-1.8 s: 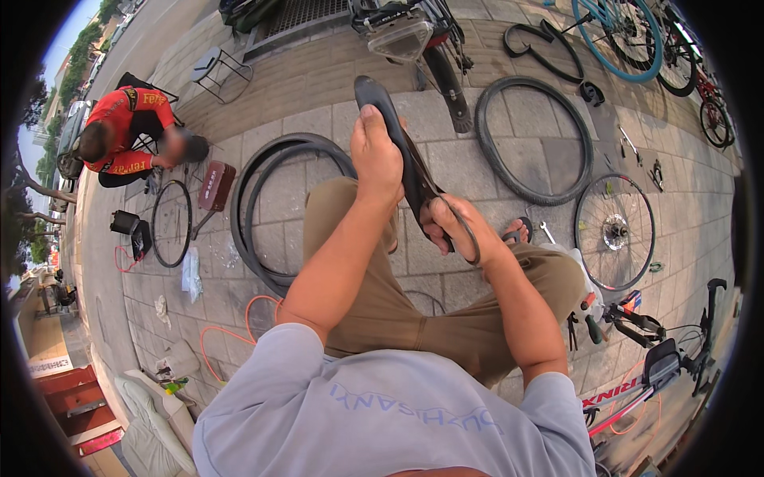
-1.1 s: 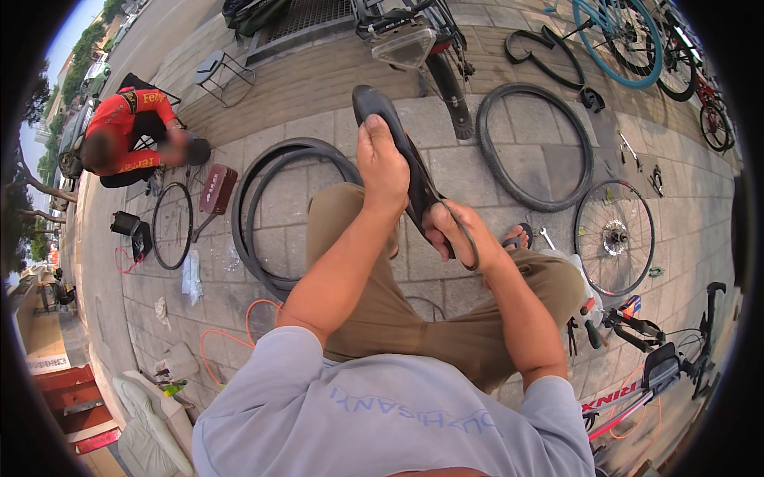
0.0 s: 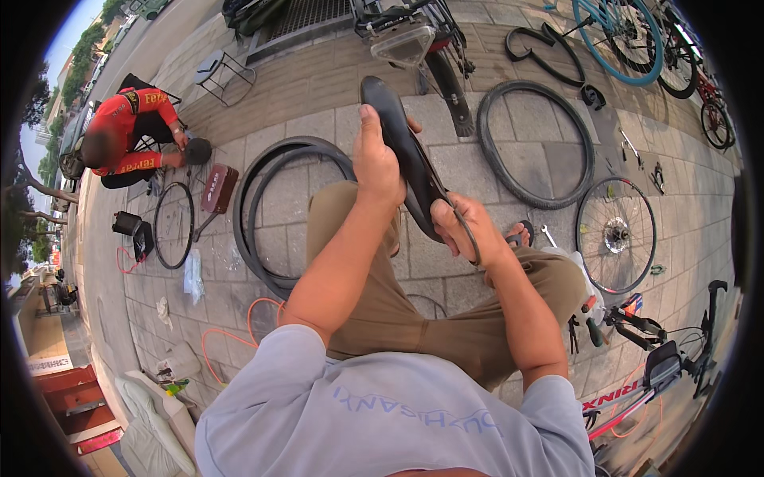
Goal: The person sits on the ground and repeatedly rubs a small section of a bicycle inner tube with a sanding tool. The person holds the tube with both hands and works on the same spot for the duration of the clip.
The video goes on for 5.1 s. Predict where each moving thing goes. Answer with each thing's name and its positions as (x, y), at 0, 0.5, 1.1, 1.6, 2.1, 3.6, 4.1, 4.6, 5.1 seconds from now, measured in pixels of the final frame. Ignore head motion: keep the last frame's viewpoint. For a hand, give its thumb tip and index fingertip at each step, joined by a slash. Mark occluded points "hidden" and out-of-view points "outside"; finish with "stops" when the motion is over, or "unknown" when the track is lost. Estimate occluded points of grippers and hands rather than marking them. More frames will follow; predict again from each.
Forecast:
black rubber inner tube: (406, 155) (404, 158) (405, 160) (410, 161) (413, 161) (412, 163) (414, 157) (421, 160) (420, 159)
left hand: (366, 107)/(402, 117) (362, 105)/(394, 121) (357, 112)/(390, 125) (368, 116)/(392, 127) (370, 119)/(396, 130) (367, 112)/(401, 125) (374, 115)/(398, 125) (382, 119)/(403, 129) (385, 120)/(405, 129)
right hand: (430, 203)/(438, 226) (431, 208)/(433, 231) (435, 205)/(437, 231) (431, 207)/(437, 229) (434, 204)/(437, 231) (436, 206)/(438, 228) (436, 205)/(435, 228) (439, 200)/(437, 225) (446, 195)/(436, 225)

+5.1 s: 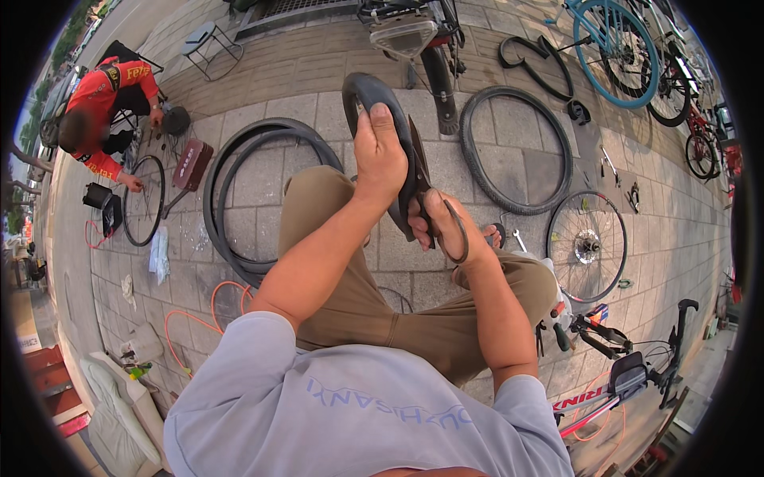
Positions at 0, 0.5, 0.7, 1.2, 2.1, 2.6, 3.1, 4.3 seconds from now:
left hand: (378, 107)/(395, 118) (378, 107)/(395, 119) (357, 87)/(397, 103) (364, 92)/(389, 113) (370, 99)/(393, 113) (379, 105)/(398, 119) (373, 100)/(399, 113) (367, 98)/(394, 117)
right hand: (431, 188)/(416, 218) (424, 192)/(418, 220) (420, 197)/(422, 220) (418, 200)/(413, 217) (424, 194)/(415, 219) (429, 191)/(415, 216) (420, 194)/(421, 220) (419, 194)/(414, 221)

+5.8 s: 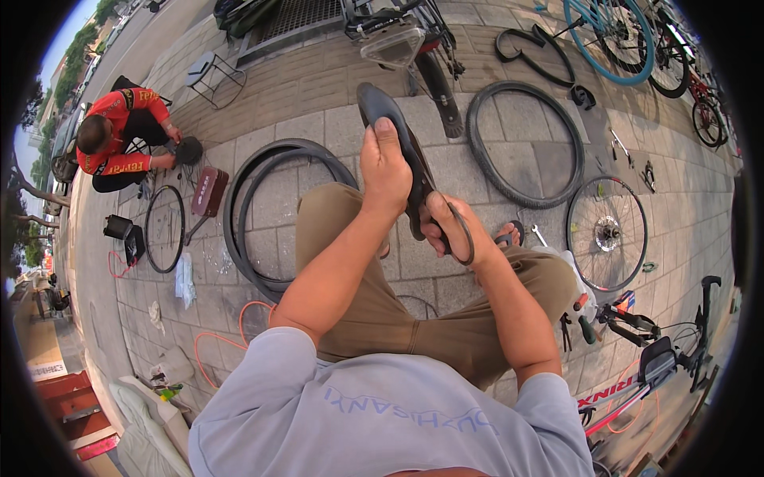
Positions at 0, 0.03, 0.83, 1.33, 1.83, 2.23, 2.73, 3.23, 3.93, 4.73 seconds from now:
left hand: (380, 121)/(401, 135) (380, 121)/(401, 135) (375, 106)/(403, 117) (370, 115)/(398, 130) (370, 115)/(399, 131) (367, 115)/(395, 130) (380, 122)/(402, 139) (383, 124)/(402, 140) (362, 112)/(407, 117) (369, 113)/(397, 116)

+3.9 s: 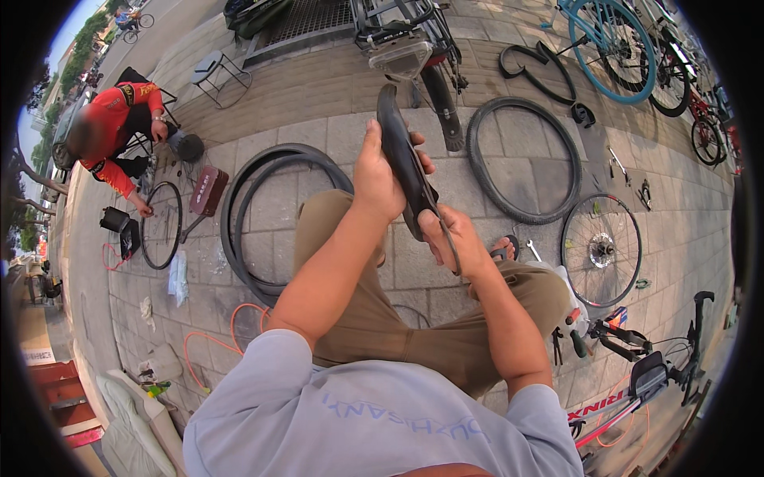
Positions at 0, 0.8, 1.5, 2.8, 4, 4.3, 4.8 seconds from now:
black rubber inner tube: (403, 160) (403, 161) (409, 162) (415, 156) (416, 140) stops
large metal scissors: (434, 207) (429, 207) (430, 203) (436, 199) (439, 197) stops
left hand: (368, 122)/(411, 129) (375, 123)/(401, 128) (377, 124)/(406, 140) (392, 132)/(416, 153) (405, 140)/(419, 158) (411, 142)/(425, 158) (417, 145)/(424, 162)
right hand: (421, 213)/(428, 234) (432, 208)/(421, 238) (435, 206)/(420, 234) (438, 203)/(426, 232) (439, 200)/(428, 230) stops

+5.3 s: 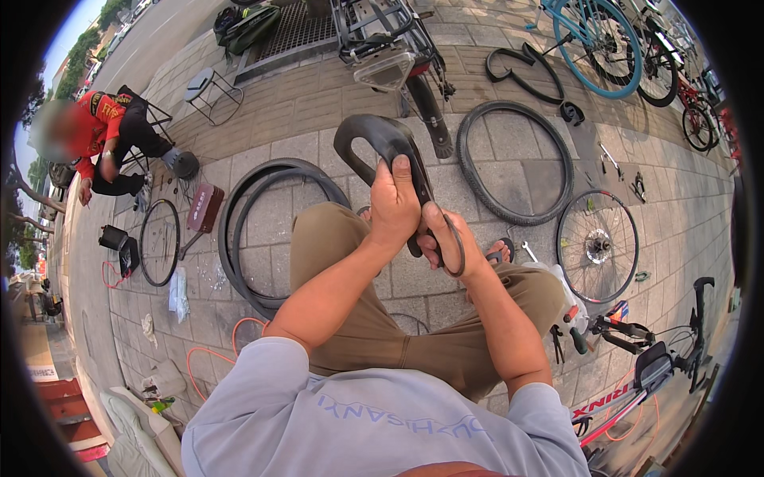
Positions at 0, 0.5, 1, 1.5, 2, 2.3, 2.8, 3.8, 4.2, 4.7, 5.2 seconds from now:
black rubber inner tube: (403, 148) (406, 148) (415, 175) (421, 174) (429, 168) (436, 164) (435, 177) (457, 184) (458, 230) (453, 249) (471, 265)
large metal scissors: (430, 200) (433, 197) (472, 179) (475, 180) (475, 176) (484, 174) (492, 179) (512, 173) (509, 185) (514, 173) (517, 181)
left hand: (401, 157)/(411, 170) (396, 153)/(408, 165) (381, 142)/(415, 148) (369, 134)/(411, 137) (409, 149)/(430, 149) (429, 163)/(438, 165) (413, 157)/(442, 181) (415, 165)/(422, 185) (457, 213)/(461, 215) (464, 241)/(464, 237) (484, 250)/(474, 249)
right hand: (430, 203)/(425, 234) (428, 201)/(428, 230) (454, 183)/(457, 198) (454, 193)/(455, 192) (450, 195)/(455, 191) (461, 193)/(466, 184) (467, 201)/(471, 190) (493, 191)/(497, 181) (497, 204)/(494, 188) (500, 194)/(501, 182) (506, 188)/(508, 182)

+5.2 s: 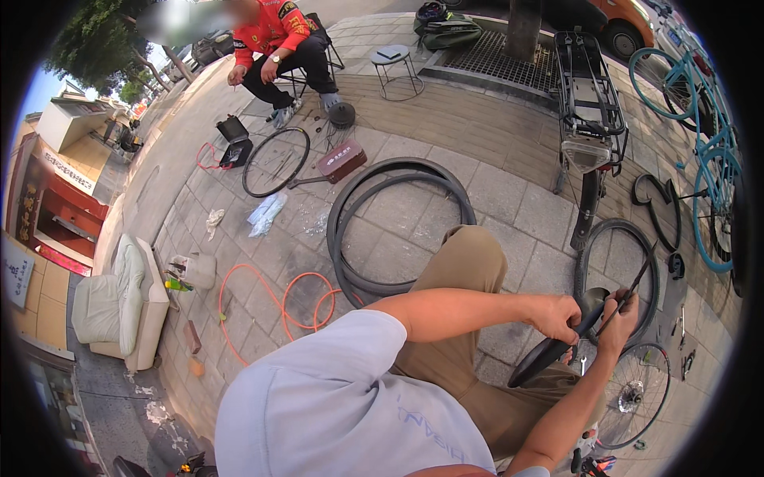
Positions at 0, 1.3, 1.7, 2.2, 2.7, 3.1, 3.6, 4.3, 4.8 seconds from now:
black rubber inner tube: (554, 348) (583, 279) (577, 274) stops
large metal scissors: (623, 301) (603, 315) (581, 307) stops
left hand: (574, 340)/(565, 336) (589, 266)/(587, 261) (583, 257)/(586, 246) (584, 257)/(582, 233) (582, 258)/(588, 236) (583, 263)/(590, 241) (582, 257)/(587, 243) (588, 257)/(590, 235) (586, 258)/(588, 234)
right hand: (613, 301)/(616, 297) (594, 322)/(578, 328) (580, 311)/(557, 330) (590, 308)/(556, 327) (591, 306)/(555, 326) (590, 303)/(556, 322) (576, 301)/(555, 319) stops

